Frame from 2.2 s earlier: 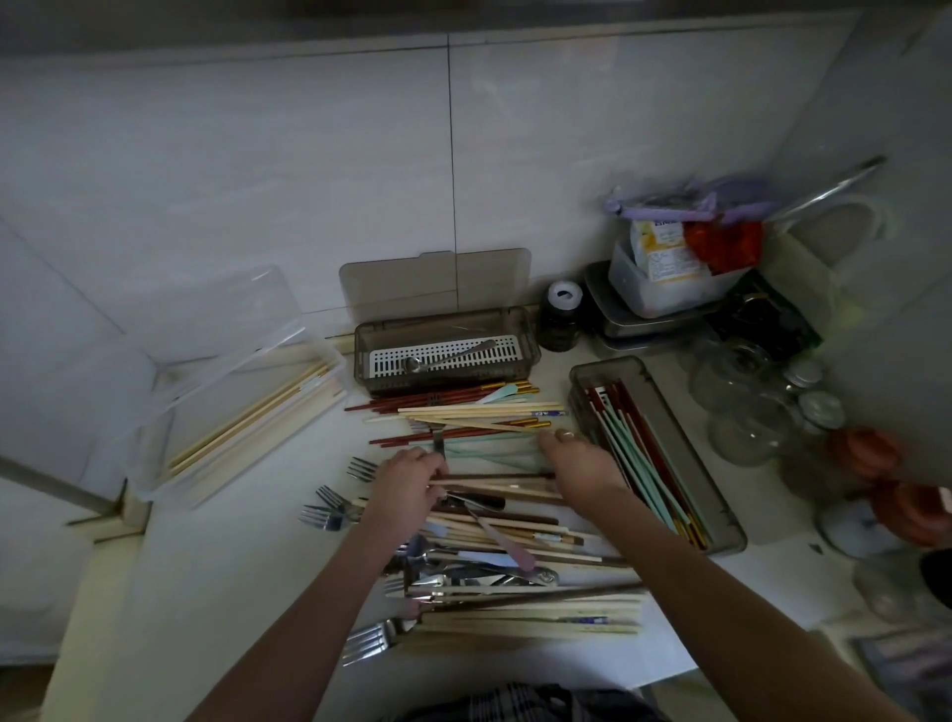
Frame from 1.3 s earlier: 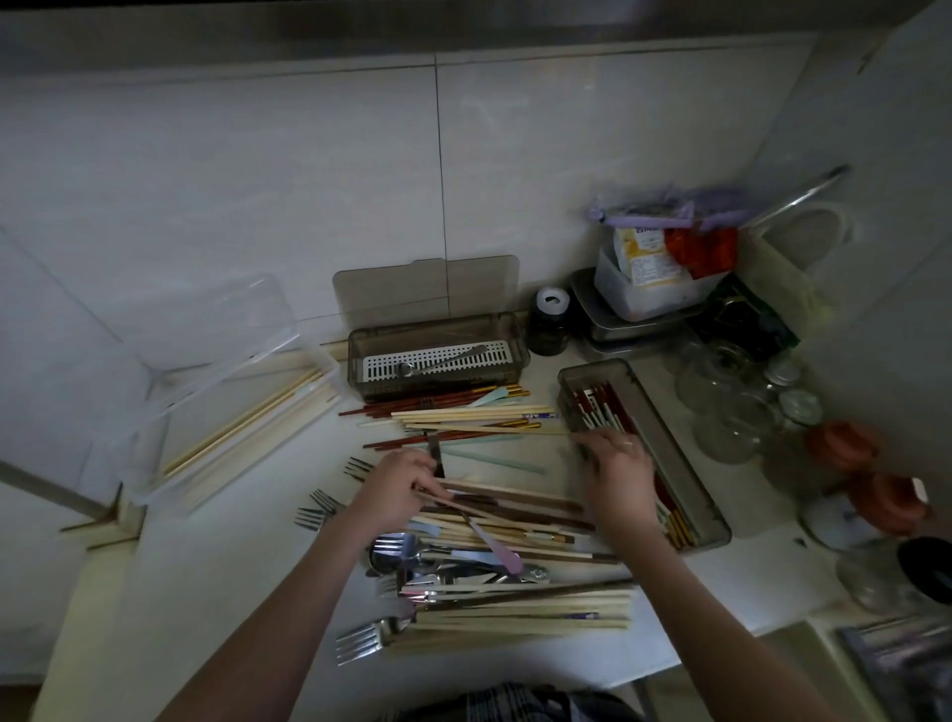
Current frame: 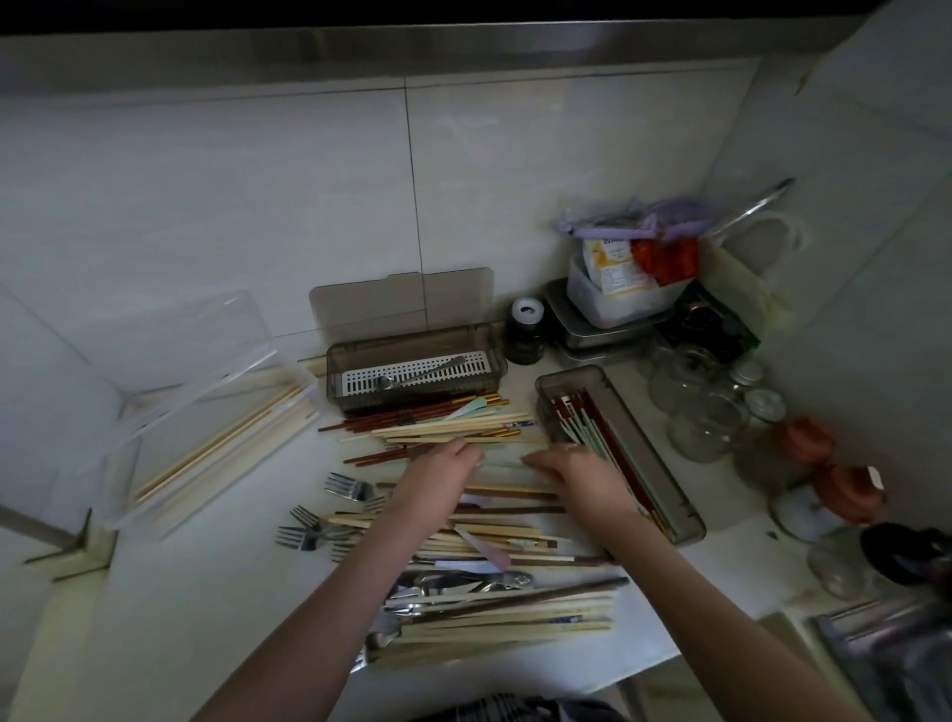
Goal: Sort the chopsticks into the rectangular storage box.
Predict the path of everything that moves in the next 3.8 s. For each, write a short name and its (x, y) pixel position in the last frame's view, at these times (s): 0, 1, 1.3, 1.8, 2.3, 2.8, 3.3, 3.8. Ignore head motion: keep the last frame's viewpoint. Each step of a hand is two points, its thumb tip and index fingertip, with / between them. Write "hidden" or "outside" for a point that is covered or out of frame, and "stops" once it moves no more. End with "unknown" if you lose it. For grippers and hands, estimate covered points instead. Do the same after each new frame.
mint green chopstick: (503, 464) (593, 461) (593, 460) (593, 460) hidden hidden hidden hidden
red chopstick with gold end: (434, 451) (434, 451) (434, 451) (448, 437) (460, 452) (468, 436) (551, 418) (608, 448)
pale chopstick with blue print: hidden hidden hidden (466, 438) (492, 457) (477, 429) stops
left hand: (462, 469)/(479, 453) (409, 469)/(437, 453) (431, 456)/(441, 449) (424, 458)/(429, 453) (430, 467)/(420, 467) (439, 437)/(442, 441) (447, 424)/(448, 390) (441, 472)/(450, 461)
right hand: (541, 466)/(521, 452) (617, 488)/(609, 464) (616, 488)/(609, 464) (616, 486)/(609, 464) (615, 487)/(609, 463) (619, 480)/(609, 453) (591, 455)/(572, 427) (631, 492)/(615, 471)

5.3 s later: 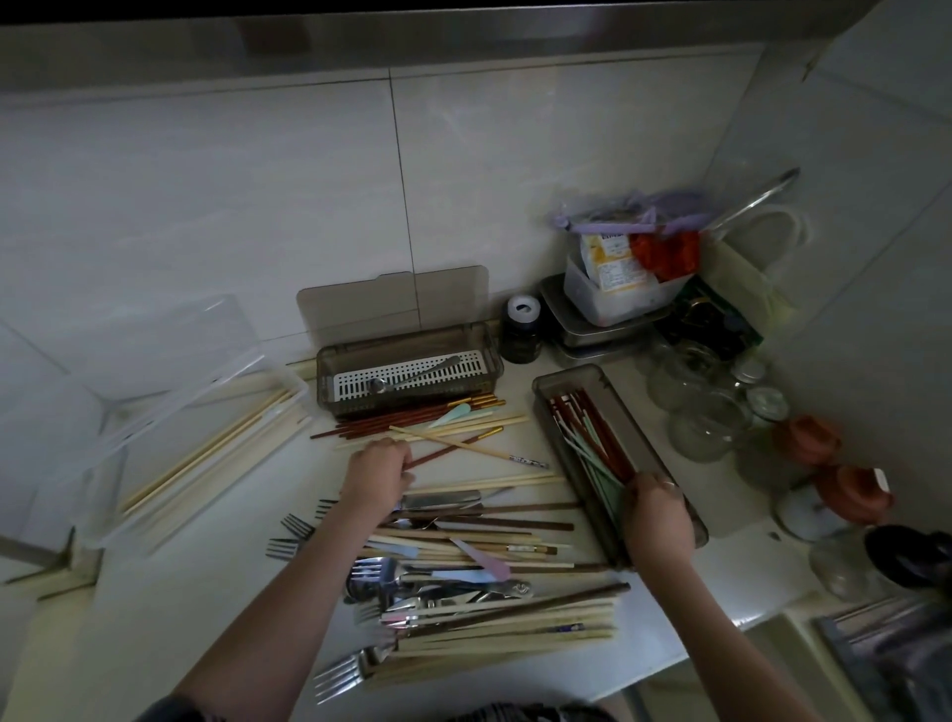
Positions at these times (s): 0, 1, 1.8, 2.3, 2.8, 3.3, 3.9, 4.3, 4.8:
red chopstick with gold end: (431, 456) (497, 478) (603, 456) hidden hidden hidden hidden hidden hidden
pale chopstick with blue print: (470, 447) (470, 447) (489, 447) (489, 473) stops
small mint green utensil: (451, 415) (451, 415) (452, 419) (452, 457) (460, 465) (460, 465) (484, 454) (565, 426) (585, 464)
left hand: (415, 469)/(412, 458) (462, 470)/(456, 483) (444, 458)/(443, 421) (425, 480)/(442, 469) (418, 446)/(424, 441) (424, 446)/(419, 443) (447, 479)/(456, 453) (404, 437)/(402, 442) (406, 434)/(401, 400)
right hand: (638, 499)/(629, 494) (538, 476)/(526, 452) (624, 495)/(612, 461) (619, 499)/(603, 449) (621, 496)/(605, 450) (618, 497)/(605, 450) (531, 468)/(517, 438) (616, 481)/(600, 438) (620, 491)/(609, 458)

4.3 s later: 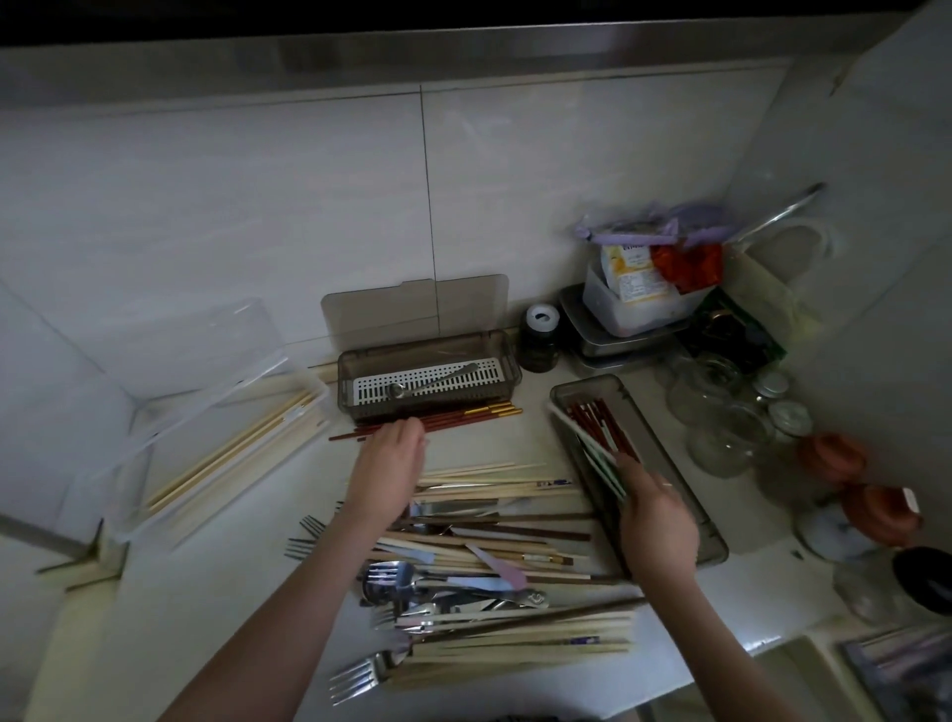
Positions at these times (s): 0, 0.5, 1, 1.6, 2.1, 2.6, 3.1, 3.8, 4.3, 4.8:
small mint green utensil: (583, 436) (603, 475) (605, 474) hidden hidden hidden hidden hidden hidden hidden
bunch of red chopsticks: (433, 423) (437, 422) (450, 450) (484, 444) (533, 464) (615, 466) (610, 465) hidden hidden hidden
red chopstick with gold end: hidden hidden hidden (403, 437) (403, 437) (407, 435) (414, 448) (489, 457) (628, 469) (619, 460)
left hand: (422, 442)/(421, 447) (424, 439)/(420, 405) (426, 458)/(418, 453) (445, 462)/(454, 450) (509, 462)/(503, 461) (414, 444)/(416, 436) (400, 454)/(399, 448) (449, 487)/(460, 460) (444, 448)/(450, 427) (427, 435)/(433, 403)
right hand: (635, 492)/(618, 449) (638, 503)/(627, 470) (636, 509)/(631, 480) (613, 495)/(600, 455) (568, 470)/(564, 466) (644, 500)/(628, 480) (634, 503)/(625, 485) (585, 479)/(583, 438) (654, 515)/(655, 443) (643, 513)/(634, 478)

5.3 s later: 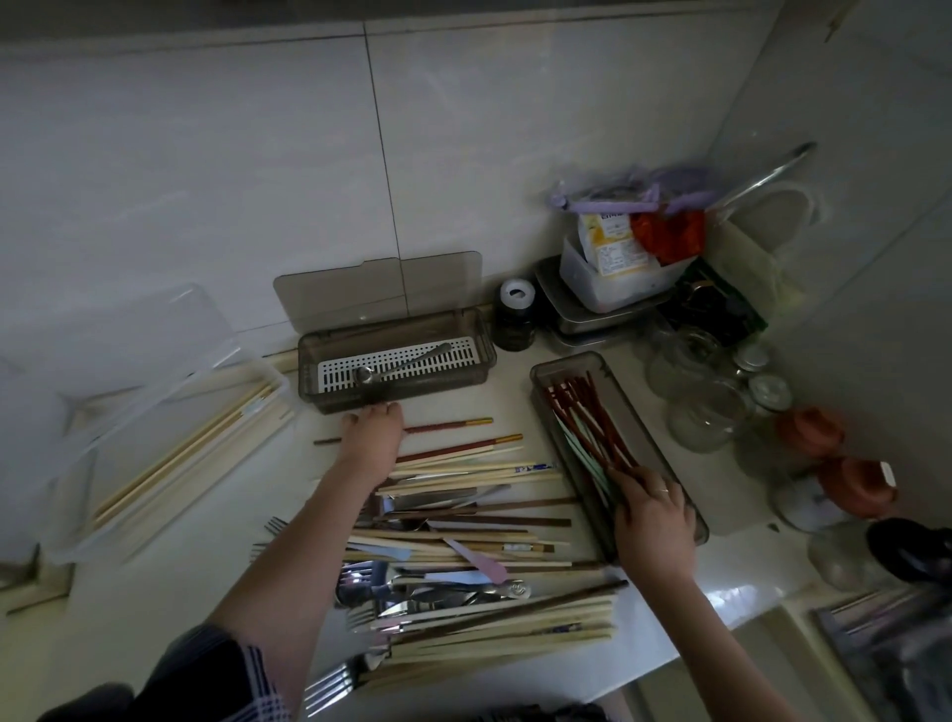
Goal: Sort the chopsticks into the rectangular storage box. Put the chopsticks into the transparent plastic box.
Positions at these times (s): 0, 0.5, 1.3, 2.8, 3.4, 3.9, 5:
transparent plastic box with hinged lid: (180, 454) (180, 454) (180, 454) (180, 454) (180, 454) (180, 454) (168, 586)
red chopstick with gold end: (406, 430) (473, 455) (594, 443) hidden hidden hidden hidden
pile of wooden chopsticks and forks: (442, 554) (442, 554) (447, 561) (448, 559) (435, 461) stops
left hand: (399, 429)/(400, 418) (483, 482)/(490, 454) (445, 488)/(423, 432) (485, 650)/(501, 558) (432, 500)/(456, 444) (382, 527)/(373, 457) (198, 668)/(205, 611)
right hand: (623, 502)/(615, 468) (546, 470)/(530, 446) (621, 506)/(616, 451) (516, 655)/(502, 581) (527, 512)/(482, 454) (495, 545)/(462, 473) (412, 567)/(396, 505)

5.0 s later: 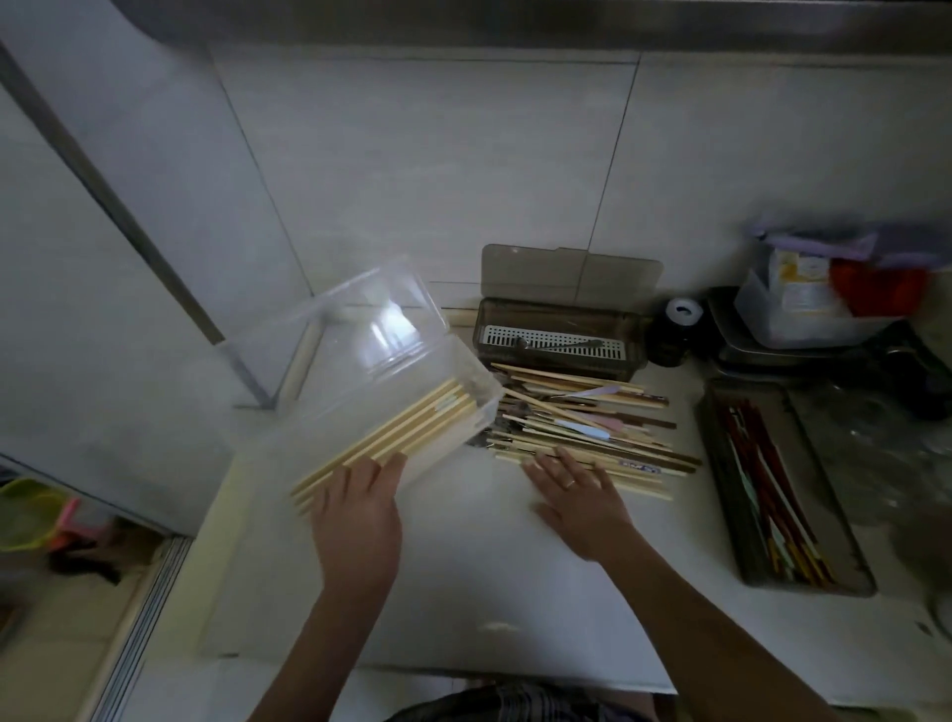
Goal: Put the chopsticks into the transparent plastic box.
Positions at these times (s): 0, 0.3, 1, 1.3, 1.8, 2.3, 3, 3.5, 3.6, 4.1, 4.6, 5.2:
transparent plastic box with hinged lid: (384, 426) (404, 486) (415, 483) (439, 496) stops
pale wooden chopstick: hidden hidden (566, 464) (566, 467) (487, 477) (421, 502) (467, 465) hidden hidden hidden hidden hidden
pale wooden chopstick: hidden hidden hidden hidden hidden (587, 473) (633, 456) (641, 449) (626, 444) (441, 469) (430, 501) (418, 501)
pale wooden chopstick: hidden hidden hidden hidden hidden hidden hidden hidden hidden hidden (584, 480) (584, 448)
left hand: (381, 493)/(390, 460) (390, 574)/(404, 533) (415, 579)/(432, 541) (423, 551)/(432, 535) (458, 501)/(437, 462) (407, 510)/(415, 499) (480, 455)/(485, 434) (550, 463)/(548, 445) (545, 465)/(540, 467) (399, 495)/(402, 509) (418, 513)/(418, 520) (459, 516)/(449, 530)
right hand: (536, 500)/(526, 454) (540, 494)/(529, 453) (587, 474)/(582, 442) (597, 466)/(582, 445) (542, 470)/(518, 453) (582, 488)/(582, 464) (614, 462)/(604, 453) (607, 456)/(593, 443) (594, 454)/(580, 439) (514, 526)/(501, 510) (577, 469)/(574, 461) (612, 457)/(609, 465)

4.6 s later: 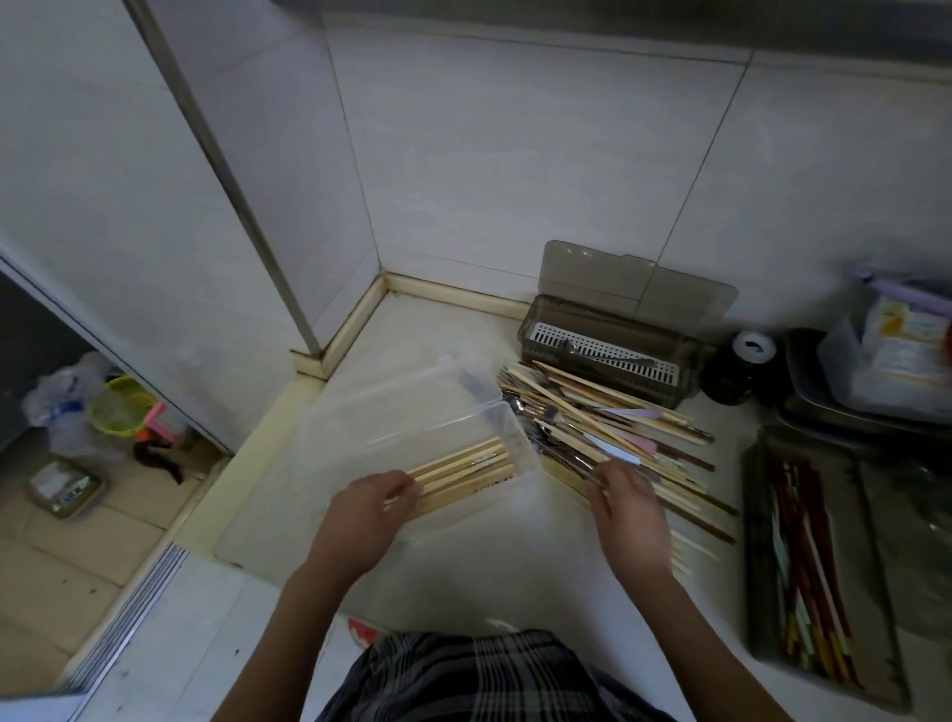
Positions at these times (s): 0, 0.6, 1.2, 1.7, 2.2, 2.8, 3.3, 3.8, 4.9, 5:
pale wooden chopstick: (595, 497) (604, 465) (535, 443) (427, 471) hidden hidden hidden hidden hidden hidden
pale wooden chopstick: hidden hidden hidden (590, 460) (515, 461) (446, 447) (430, 467) hidden hidden hidden
pale wooden chopstick: hidden hidden (583, 515) (583, 515) (583, 515) (583, 515) (580, 516) (591, 453) (448, 463) (445, 463)
pale wooden chopstick: hidden hidden (582, 547) (582, 547) (582, 547) (582, 547) (582, 547) (582, 547) (588, 484) (612, 467)
left hand: (419, 484)/(420, 492) (455, 497)/(448, 510) (479, 443)/(474, 444) (363, 493)/(376, 485) (493, 484)/(508, 463) (377, 485)/(405, 453) (374, 504)/(399, 487) (450, 452)/(453, 416) (396, 484)/(407, 472) (394, 484)/(402, 461)
right hand: (590, 484)/(590, 475) (632, 482)/(628, 489) (601, 448)/(591, 457) (608, 479)/(600, 478) (540, 473)/(520, 460) (596, 512)/(592, 501) (593, 518)/(600, 515) (609, 468)/(610, 473) (605, 522)/(615, 499) (625, 514)/(625, 485)

